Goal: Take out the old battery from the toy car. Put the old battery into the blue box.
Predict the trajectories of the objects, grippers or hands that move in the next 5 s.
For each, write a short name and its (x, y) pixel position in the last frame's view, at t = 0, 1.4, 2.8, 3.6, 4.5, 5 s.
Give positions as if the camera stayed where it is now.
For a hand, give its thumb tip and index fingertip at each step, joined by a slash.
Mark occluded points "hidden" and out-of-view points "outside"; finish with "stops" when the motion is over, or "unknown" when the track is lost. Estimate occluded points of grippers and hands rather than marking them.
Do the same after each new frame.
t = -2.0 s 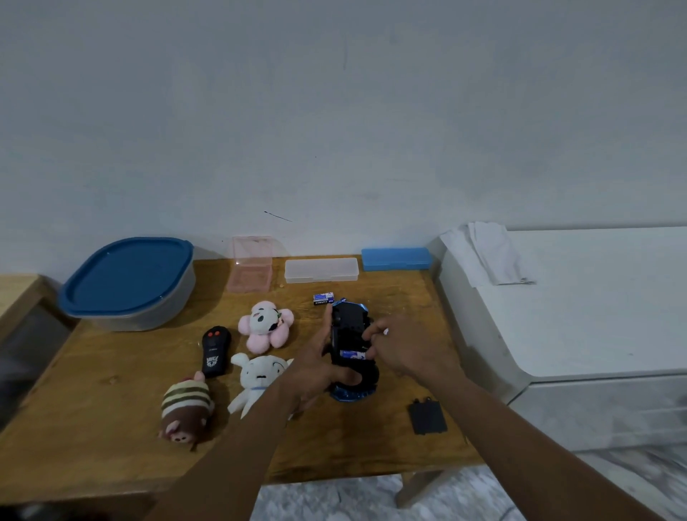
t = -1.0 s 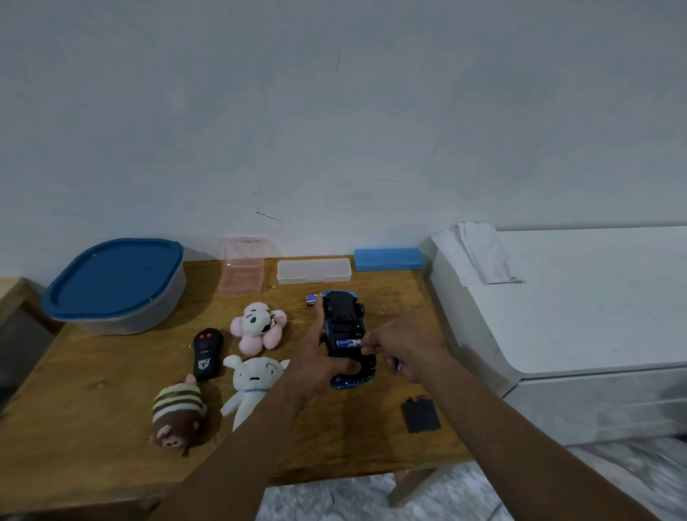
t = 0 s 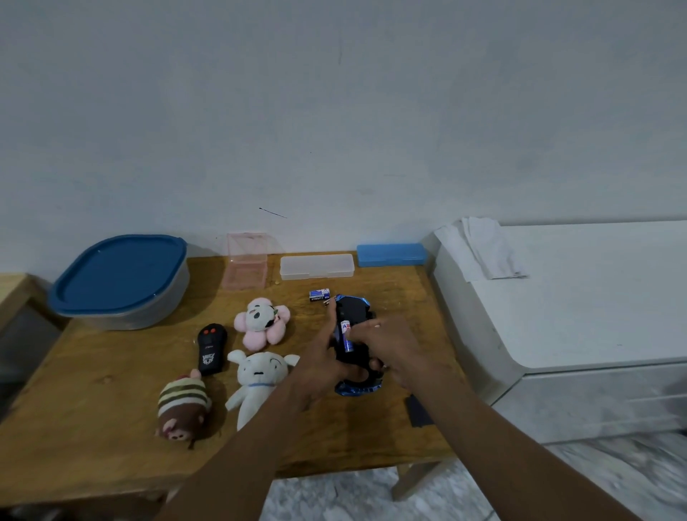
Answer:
black and blue toy car: (355, 345) (354, 379) (330, 391) stops
old blue AA batteries: (347, 335) (424, 368) (455, 320) (435, 267) (431, 268) (430, 265)
left hand: (365, 377)/(333, 299) (363, 410)/(337, 344) (399, 280)/(384, 255) (395, 261)/(390, 236) (370, 272)/(374, 258) (396, 244)/(389, 246)
right hand: (351, 336)/(349, 338) (407, 334)/(408, 346) (433, 278)/(438, 276) (417, 262)/(425, 257) stops

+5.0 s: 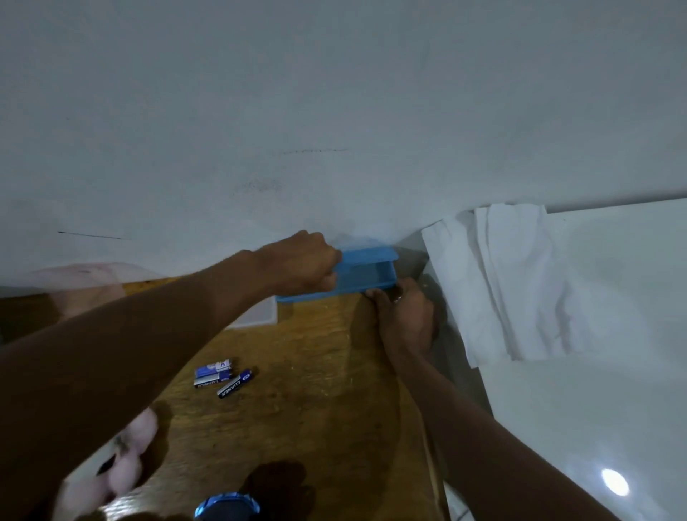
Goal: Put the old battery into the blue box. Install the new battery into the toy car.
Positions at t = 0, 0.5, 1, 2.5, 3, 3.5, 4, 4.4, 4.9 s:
black and blue toy car: (228, 509) (228, 509) (228, 509) (228, 509) (228, 509) (228, 509) (257, 497) (213, 470) (176, 418)
old blue AA batteries: (397, 298) (373, 290) (342, 270) hidden hidden hidden hidden hidden hidden
long blue plastic box: (343, 274) (333, 267) (325, 269) (333, 275) (329, 277) stops
left hand: (335, 267)/(326, 265) (329, 239)/(325, 248) (325, 240)/(326, 246) (288, 315)/(298, 293) (289, 303)/(290, 269) outside/(176, 515) outside outside outside/(6, 468)
right hand: (372, 285)/(387, 281) (368, 269)/(366, 269) (358, 265)/(346, 253) (383, 279)/(389, 267) (374, 296)/(387, 286) outside/(307, 472) outside outside (114, 473)/(132, 430)

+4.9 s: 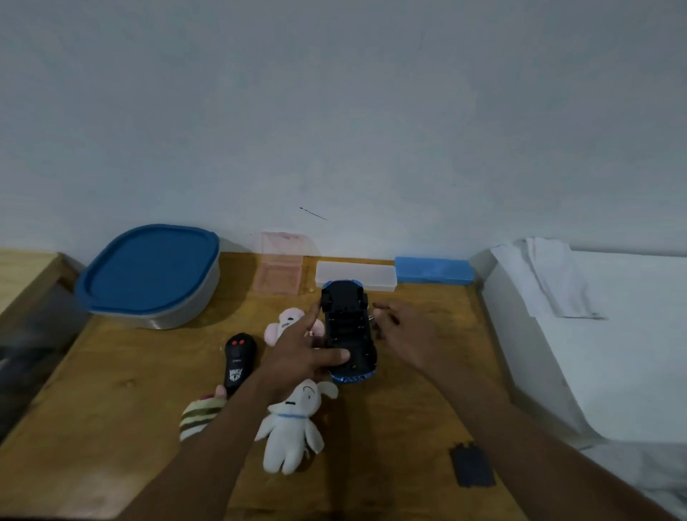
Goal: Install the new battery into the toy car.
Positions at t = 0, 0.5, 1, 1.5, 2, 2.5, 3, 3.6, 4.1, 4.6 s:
black and blue toy car: (348, 331) (342, 321) (337, 320) (335, 319) (356, 336) (363, 351) (380, 329) (373, 326) (375, 326) (378, 321)
new blue and white AA batteries: hidden hidden hidden (385, 306) (420, 336) (431, 365) (437, 316) (399, 303) (386, 304) (389, 301)
left hand: (346, 359)/(330, 293) (344, 328)/(325, 276) (344, 314)/(316, 273) (343, 320)/(315, 276) (360, 362)/(340, 302) (368, 391)/(349, 321) (402, 357)/(365, 295) (381, 348)/(353, 288) (376, 349)/(351, 288) (382, 353)/(355, 287)
right hand: (376, 308)/(371, 299) (368, 321)/(356, 297) (357, 317)/(356, 310) (373, 302)/(375, 312) (415, 314)/(398, 308) (420, 338)/(411, 341) (429, 315)/(416, 309) (395, 303)/(391, 298) (383, 303)/(380, 301) (390, 305)/(387, 301)

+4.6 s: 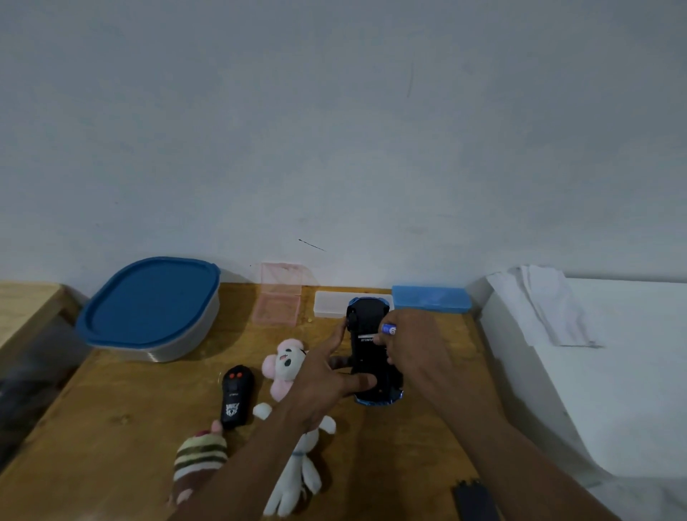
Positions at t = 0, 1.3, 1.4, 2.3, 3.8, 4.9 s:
black and blue toy car: (372, 351) (378, 360) (378, 360) (374, 357) (364, 365) (353, 352)
new blue and white AA batteries: (381, 332) (391, 346) (390, 350) (378, 333) (368, 350) (352, 342)
left hand: (374, 385)/(347, 318) (379, 388)/(357, 330) (379, 388)/(357, 330) (371, 379)/(353, 324) (364, 405)/(345, 330) (355, 389)/(333, 311)
right hand: (382, 336)/(379, 332) (394, 324)/(401, 325) (390, 327)/(393, 331) (372, 333)/(367, 309) (374, 339)/(369, 307) (370, 335)/(361, 327)

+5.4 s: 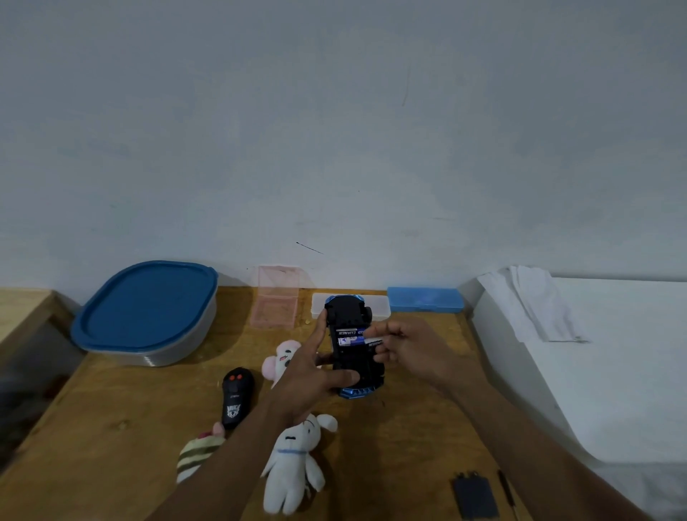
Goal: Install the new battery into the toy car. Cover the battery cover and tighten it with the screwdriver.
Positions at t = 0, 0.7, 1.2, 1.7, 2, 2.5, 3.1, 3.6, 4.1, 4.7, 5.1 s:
black and blue toy car: (353, 346) (359, 344) (368, 349) (375, 396) (404, 449) (429, 494) (435, 477) (436, 441) (415, 441) stops
new blue and white AA batteries: (354, 339) (357, 341) (366, 346) (374, 391) (405, 445) (427, 488) (433, 472) (433, 446) hidden hidden hidden
black battery cover: (473, 496) (473, 496) (473, 496) (473, 496) (473, 496) (468, 493) (480, 469) (434, 411) (410, 423) stops
left hand: (357, 382)/(334, 308) (358, 379)/(338, 307) (366, 385)/(359, 314) (376, 435)/(364, 358) (406, 500)/(387, 406) outside/(404, 445) outside/(418, 433) (431, 492)/(416, 399) (411, 494)/(394, 393) stops
right hand: (384, 339)/(365, 337) (369, 344)/(375, 325) (352, 341)/(377, 344) (390, 383)/(393, 391) (478, 459)/(469, 454) (486, 508)/(480, 467) (507, 474)/(509, 469) (462, 413)/(463, 407) (437, 419)/(435, 414) (440, 420)/(436, 416) (439, 413)/(436, 411)

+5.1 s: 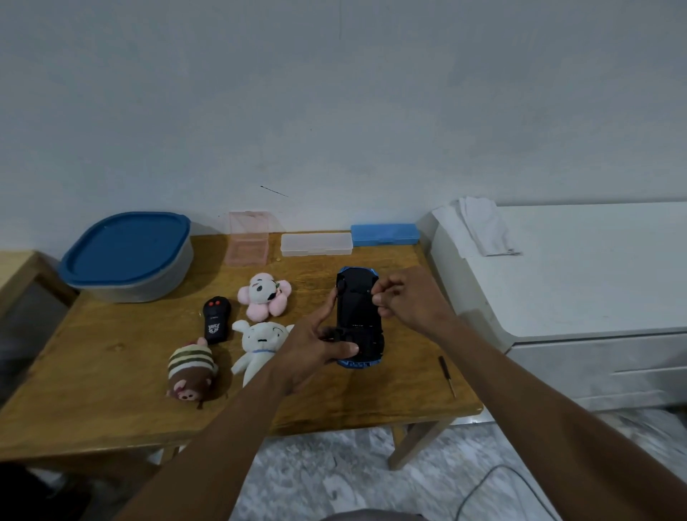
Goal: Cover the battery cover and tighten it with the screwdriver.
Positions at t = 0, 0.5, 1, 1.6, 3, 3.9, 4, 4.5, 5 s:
black and blue toy car: (359, 317) (353, 316) (356, 316) (357, 316) (358, 324) (389, 358) (389, 359) (389, 349) (373, 328)
new blue and white AA batteries: hidden (349, 303) (355, 323) hidden hidden hidden hidden hidden hidden
black battery cover: (359, 310) (350, 322) (357, 304) (357, 309) (357, 320) (390, 354) (390, 354) (389, 344) (372, 323)
small black screwdriver: (447, 375) (447, 375) (447, 375) (447, 375) (447, 375) (447, 375) (447, 375) (450, 370) (404, 274)
left hand: (355, 353)/(342, 289) (351, 353)/(336, 288) (352, 351)/(339, 289) (354, 352)/(339, 285) (353, 335)/(360, 312) (386, 373)/(368, 316) (386, 371)/(368, 317) (386, 358)/(366, 312) (370, 338)/(350, 293)
right hand: (376, 297)/(374, 296) (368, 311)/(367, 307) (374, 295)/(374, 293) (373, 297)/(372, 296) (369, 313)/(384, 301) (455, 343)/(454, 349) (462, 350)/(461, 357) (444, 357)/(450, 361) (404, 269)/(404, 259)

